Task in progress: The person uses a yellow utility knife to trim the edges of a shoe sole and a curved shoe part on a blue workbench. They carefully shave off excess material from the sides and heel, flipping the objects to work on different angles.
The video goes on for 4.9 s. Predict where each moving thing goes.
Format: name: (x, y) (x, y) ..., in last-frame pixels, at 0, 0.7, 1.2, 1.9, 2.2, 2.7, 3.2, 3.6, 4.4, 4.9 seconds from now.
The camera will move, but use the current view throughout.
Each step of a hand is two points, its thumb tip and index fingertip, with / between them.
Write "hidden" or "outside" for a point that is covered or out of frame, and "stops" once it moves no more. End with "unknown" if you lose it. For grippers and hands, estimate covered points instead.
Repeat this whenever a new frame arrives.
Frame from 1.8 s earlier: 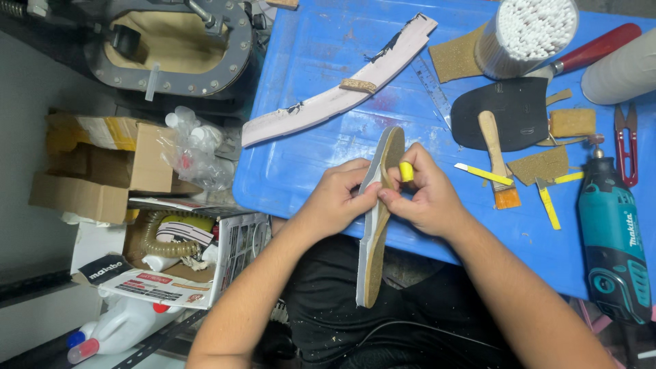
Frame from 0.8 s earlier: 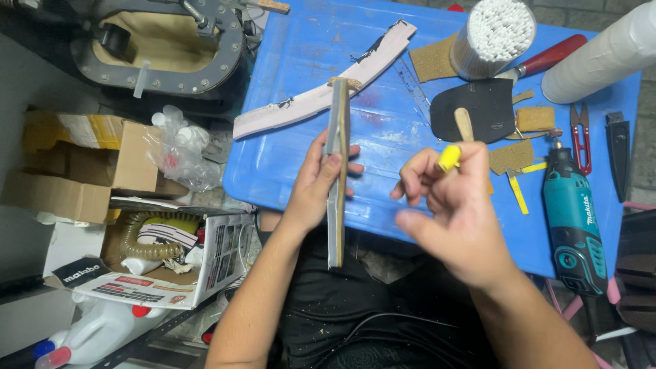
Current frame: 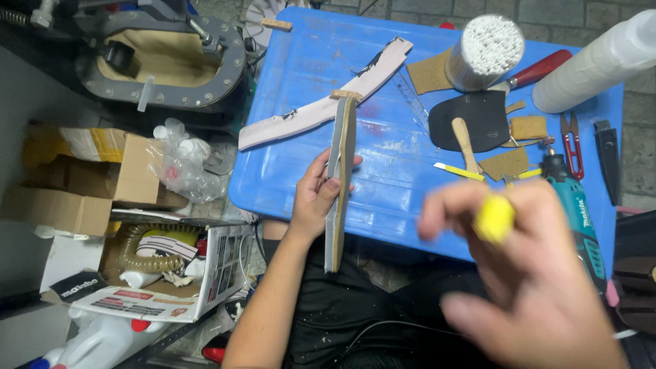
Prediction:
grey and tan layered shoe sole: (339, 182) (365, 171) (365, 174) (369, 154) (371, 156) (370, 138) (325, 134) (339, 160) (348, 153) (347, 154)
left hand: (337, 179)/(339, 146) (363, 174)/(354, 112) (358, 167)/(358, 121) (370, 170)/(363, 163) (363, 175)/(363, 165) (368, 158)/(361, 140) (345, 149)/(320, 132) (354, 174)/(342, 171) (390, 180)/(376, 158) (387, 178)/(378, 161)
right hand: (442, 306)/(485, 232) (371, 161)/(380, 140) (370, 162)/(377, 137) (370, 159)/(371, 132) (372, 168)/(373, 119) (372, 156)/(378, 133) (375, 157)/(389, 140) (383, 148)/(394, 141) (435, 130)/(453, 122) (449, 161)/(457, 152)

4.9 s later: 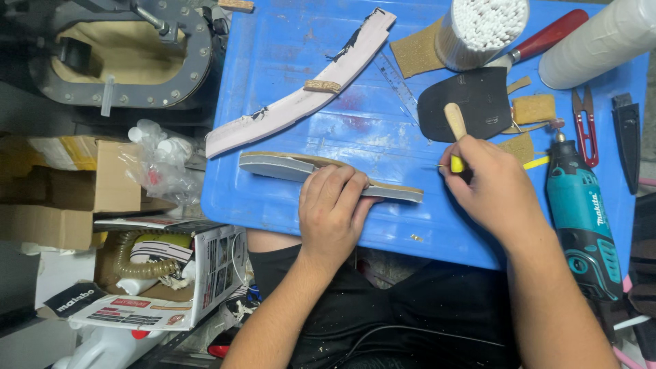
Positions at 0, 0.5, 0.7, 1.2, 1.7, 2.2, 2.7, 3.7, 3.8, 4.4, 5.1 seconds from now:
grey and tan layered shoe sole: (328, 172) (314, 166) (314, 166) (315, 166) (315, 165) (315, 165) (315, 164) (316, 166) (315, 166) stops
yellow utility knife with dark tip: (443, 167) (402, 187) (397, 186) (386, 186) (390, 188) (408, 190) (402, 183) (392, 182) (396, 183) (387, 183) (387, 182)
right hand: (446, 171)/(454, 163) (405, 194)/(432, 197) (401, 195)/(426, 198) (393, 198)/(409, 200) (396, 202)/(409, 201) (416, 204)/(429, 200) (413, 194)/(416, 184) (415, 213)/(411, 203) (420, 212)/(415, 202) (411, 206)/(408, 197) (405, 211)/(401, 199)

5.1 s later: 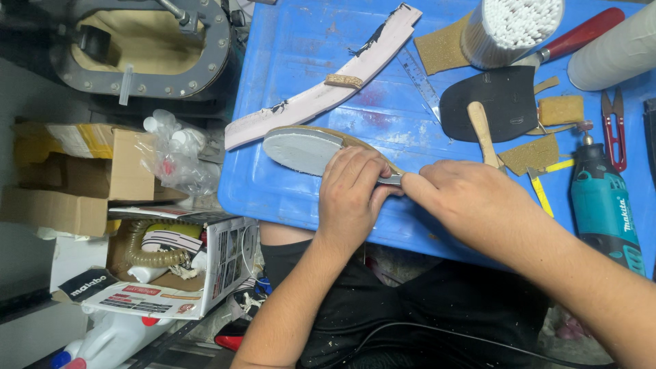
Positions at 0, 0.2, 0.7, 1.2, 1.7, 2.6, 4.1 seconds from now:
grey and tan layered shoe sole: (333, 154) (334, 153) (361, 172) (396, 174) (394, 199) (391, 173) (375, 143)
yellow utility knife with dark tip: (410, 175) (410, 175) (482, 205) (492, 222) hidden hidden hidden
left hand: (399, 189)/(384, 173) (404, 191)/(383, 172) (413, 197)/(398, 155) (412, 208)/(402, 151) (412, 179)/(399, 151) (382, 180)/(399, 163) (345, 159)/(379, 141)
right hand: (429, 205)/(425, 193) (441, 204)/(434, 192) (474, 217)/(492, 205) (449, 235)/(490, 207) (396, 226)/(416, 188) (407, 140)/(421, 149) (421, 213)/(396, 163)

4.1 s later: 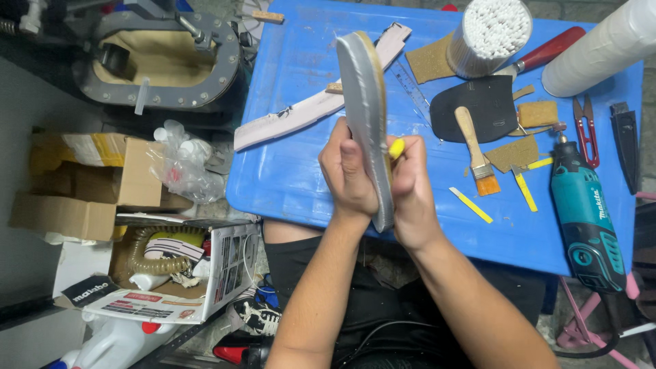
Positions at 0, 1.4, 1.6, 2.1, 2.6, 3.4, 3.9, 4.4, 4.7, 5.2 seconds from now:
grey and tan layered shoe sole: (368, 128) (384, 99) (421, 77) (411, 92) (432, 133) (450, 113) (378, 111) (358, 113) (347, 114) (345, 115)
left hand: (342, 138)/(372, 130) (349, 94)/(374, 103) (366, 108)/(376, 100) (352, 105)/(368, 125) (361, 104)/(370, 124) (399, 194)/(375, 172) (410, 196)/(376, 178) (394, 176)/(377, 173) (386, 170)/(372, 167) (389, 171)/(376, 166)
right hand: (407, 184)/(387, 149) (367, 142)/(399, 121) (394, 122)/(413, 85) (379, 140)/(410, 96) (387, 165)/(398, 115) (397, 163)/(431, 112) (405, 166)/(395, 155) (392, 157)/(409, 143) (450, 196)/(473, 173) (465, 209)/(476, 195)

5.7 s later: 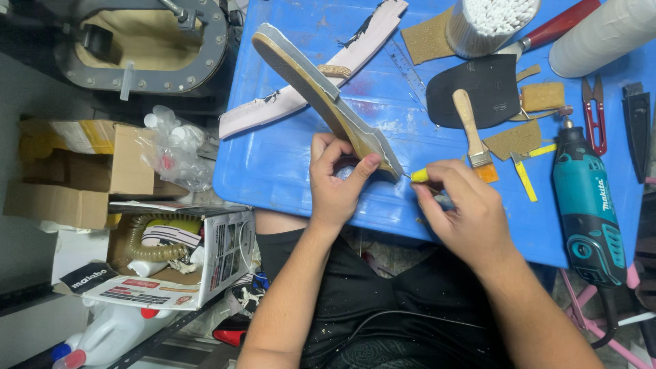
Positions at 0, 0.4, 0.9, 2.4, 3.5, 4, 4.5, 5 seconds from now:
grey and tan layered shoe sole: (329, 103) (327, 102) (326, 101) (326, 101) (327, 101) (325, 103) (321, 104) (392, 117)
yellow utility knife with dark tip: (425, 187) (421, 183) (418, 183) (429, 192) (423, 191) (421, 189) (448, 188) hidden
left hand: (379, 159)/(365, 153) (375, 157)/(363, 150) (375, 155)/(363, 149) (366, 147)/(361, 149) (366, 147)/(339, 148) (365, 147)/(336, 146) (364, 156)/(332, 128) (379, 205)/(360, 133)
right hand: (419, 188)/(428, 175) (410, 183)/(417, 174) (410, 185)/(412, 174) (416, 187)/(426, 181) (408, 185)/(416, 181) (404, 178)/(415, 169) (431, 181)/(448, 167) (386, 166)/(411, 122)

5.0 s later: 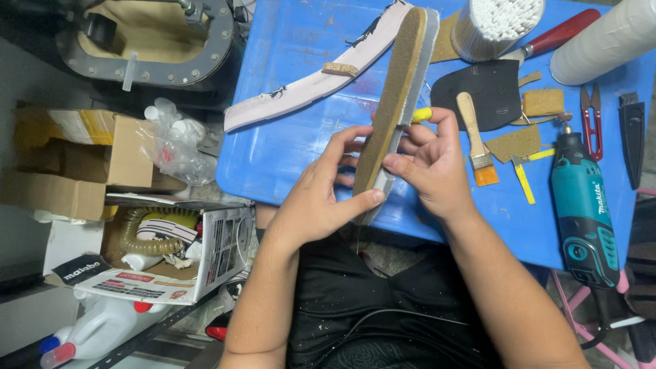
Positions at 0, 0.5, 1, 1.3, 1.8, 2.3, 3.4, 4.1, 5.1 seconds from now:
grey and tan layered shoe sole: (398, 115) (403, 116) (405, 125) (401, 134) (389, 148) (377, 159) (363, 168) (358, 152) (348, 159)
yellow utility knife with dark tip: hidden hidden hidden hidden hidden hidden (466, 173) (388, 120) (367, 155)
left hand: (383, 200)/(365, 130) (392, 168)/(382, 129) (373, 155)/(378, 150) (398, 169)/(365, 165) (387, 152)/(376, 173) (381, 151)/(372, 177) (354, 184)/(354, 166) (350, 155)/(352, 146) (355, 152)/(343, 143)
right hand: (390, 163)/(415, 121) (388, 155)/(414, 124) (385, 161)/(420, 132) (386, 162)/(415, 136) (386, 167)/(414, 145) (384, 166)/(403, 146) (458, 174)/(476, 163) (401, 130)/(426, 115) (387, 167)/(391, 162)

